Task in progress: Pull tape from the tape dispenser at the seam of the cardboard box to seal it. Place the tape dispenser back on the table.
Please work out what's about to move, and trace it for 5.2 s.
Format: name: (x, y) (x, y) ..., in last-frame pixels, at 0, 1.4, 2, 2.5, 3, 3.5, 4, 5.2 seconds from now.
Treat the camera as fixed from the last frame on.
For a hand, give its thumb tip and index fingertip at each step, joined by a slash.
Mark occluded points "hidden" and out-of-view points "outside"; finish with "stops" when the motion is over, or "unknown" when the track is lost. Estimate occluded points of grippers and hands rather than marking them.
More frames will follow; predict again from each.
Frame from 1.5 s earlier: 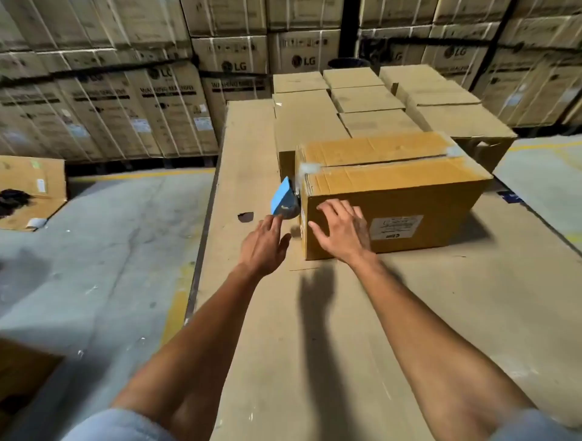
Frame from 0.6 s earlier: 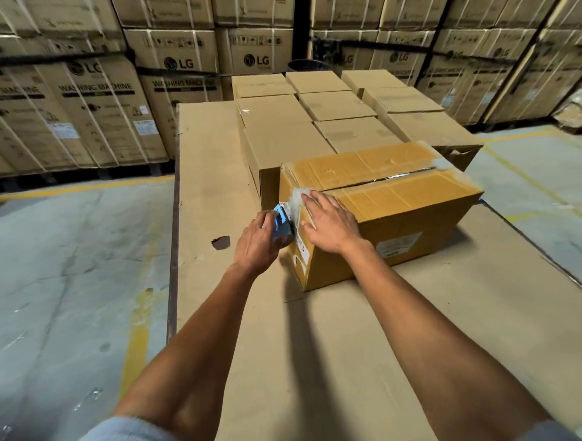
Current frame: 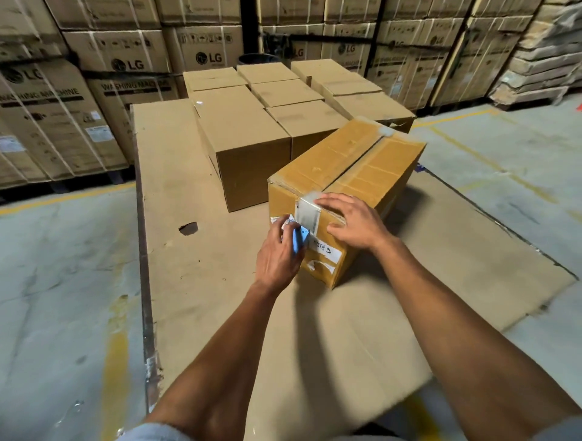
blue tape dispenser with tape roll: (296, 237) (303, 235) (302, 241) (303, 240) (306, 243) (304, 256) (293, 250) (280, 264)
left hand: (308, 248)/(295, 226) (306, 256)/(308, 226) (306, 263)/(306, 233) (305, 267)/(305, 235) (311, 264)/(306, 236) (306, 276)/(303, 250) (294, 273)/(295, 246) (280, 267)/(264, 235)
right hand: (328, 226)/(317, 198) (316, 225)/(324, 199) (312, 232)/(325, 197) (310, 230)/(328, 196) (308, 229)/(327, 192) (313, 238)/(327, 190) (311, 232)/(312, 203) (268, 245)/(274, 231)

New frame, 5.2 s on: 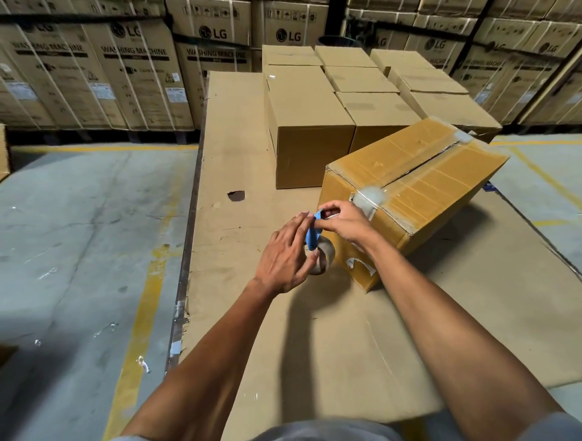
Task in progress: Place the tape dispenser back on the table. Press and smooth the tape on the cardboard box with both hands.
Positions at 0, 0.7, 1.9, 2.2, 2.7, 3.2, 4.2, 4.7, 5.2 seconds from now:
blue tape dispenser with tape roll: (317, 246) (285, 260) (265, 245) stops
left hand: (316, 249)/(308, 214) (279, 290)/(281, 258) (300, 243)/(298, 216) (338, 210)/(328, 188) (371, 233)/(354, 205) (377, 231)/(362, 202) (350, 210)/(357, 182) (355, 200)/(357, 180) (359, 197)/(366, 178)
right hand: (309, 225)/(318, 213) (286, 244)/(292, 252) (314, 206)/(311, 210) (360, 177)/(360, 172) (374, 197)/(368, 180) (375, 200)/(366, 185) (365, 218)/(376, 183) (365, 213)/(377, 183) (369, 204)/(383, 190)

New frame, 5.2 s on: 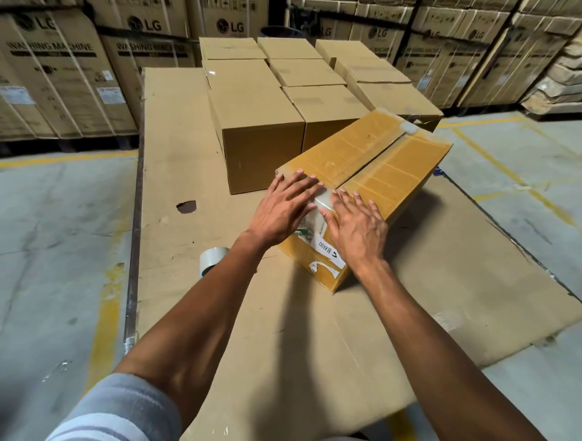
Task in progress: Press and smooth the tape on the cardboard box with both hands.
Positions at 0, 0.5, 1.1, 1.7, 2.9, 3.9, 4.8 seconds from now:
left hand: (313, 202)/(318, 180) (305, 213)/(314, 184) (315, 212)/(314, 186) (312, 210)/(314, 186) (305, 199)/(312, 184) (312, 202)/(310, 187) (317, 220)/(310, 187)
right hand: (324, 208)/(337, 191) (322, 220)/(337, 192) (321, 217)/(337, 192) (319, 217)/(337, 193) (326, 203)/(337, 191) (320, 212)/(336, 195) (318, 218)/(340, 191)

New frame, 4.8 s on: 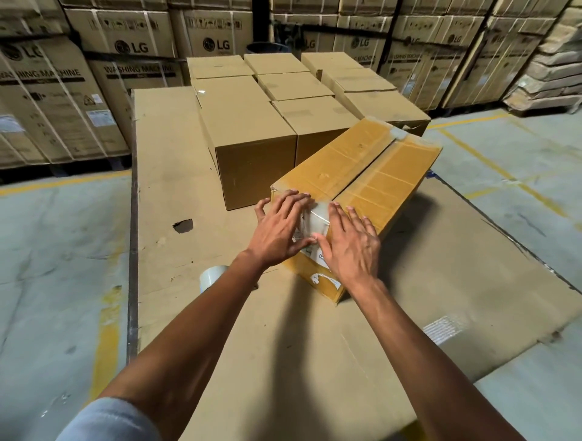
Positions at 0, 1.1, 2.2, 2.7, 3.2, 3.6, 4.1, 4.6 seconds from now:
left hand: (317, 233)/(306, 200) (319, 219)/(318, 206) (312, 221)/(319, 202) (319, 228)/(322, 198) (316, 244)/(311, 209) (312, 236)/(300, 206) (298, 219)/(281, 201) (332, 214)/(320, 193)
right hand: (318, 231)/(337, 202) (327, 227)/(330, 209) (332, 230)/(332, 210) (323, 235)/(332, 210) (324, 221)/(328, 199) (311, 208)/(311, 188) (298, 201)/(293, 181) (334, 192)/(327, 179)

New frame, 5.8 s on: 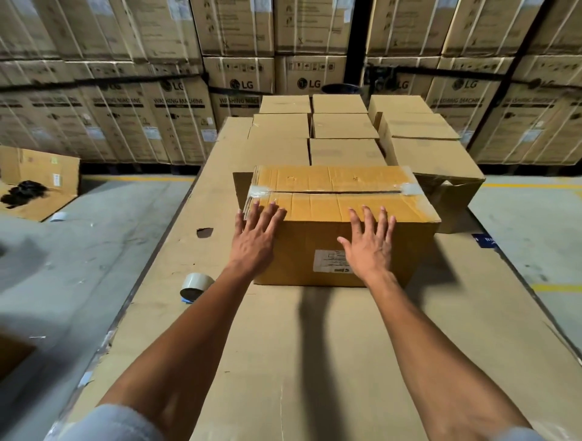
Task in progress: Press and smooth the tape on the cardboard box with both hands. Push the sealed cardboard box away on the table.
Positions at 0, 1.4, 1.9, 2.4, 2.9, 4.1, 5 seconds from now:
orange-brown taped cardboard box: (338, 224) (354, 222) stops
blue tape dispenser with tape roll: (197, 288) (202, 289) (207, 292) (211, 292) (215, 292) (205, 287) (212, 250)
left hand: (271, 236)/(280, 204) (193, 288)/(197, 272) (204, 287)/(208, 271) (199, 284)/(205, 276) (208, 283)/(209, 271) (205, 285)/(207, 267) (212, 250)/(218, 238)
right hand: (340, 238)/(356, 206) (227, 290)/(232, 296) (232, 295)/(231, 299) (239, 295)/(234, 300) (242, 300)/(244, 303) (243, 289)/(247, 285) (227, 263)/(226, 245)

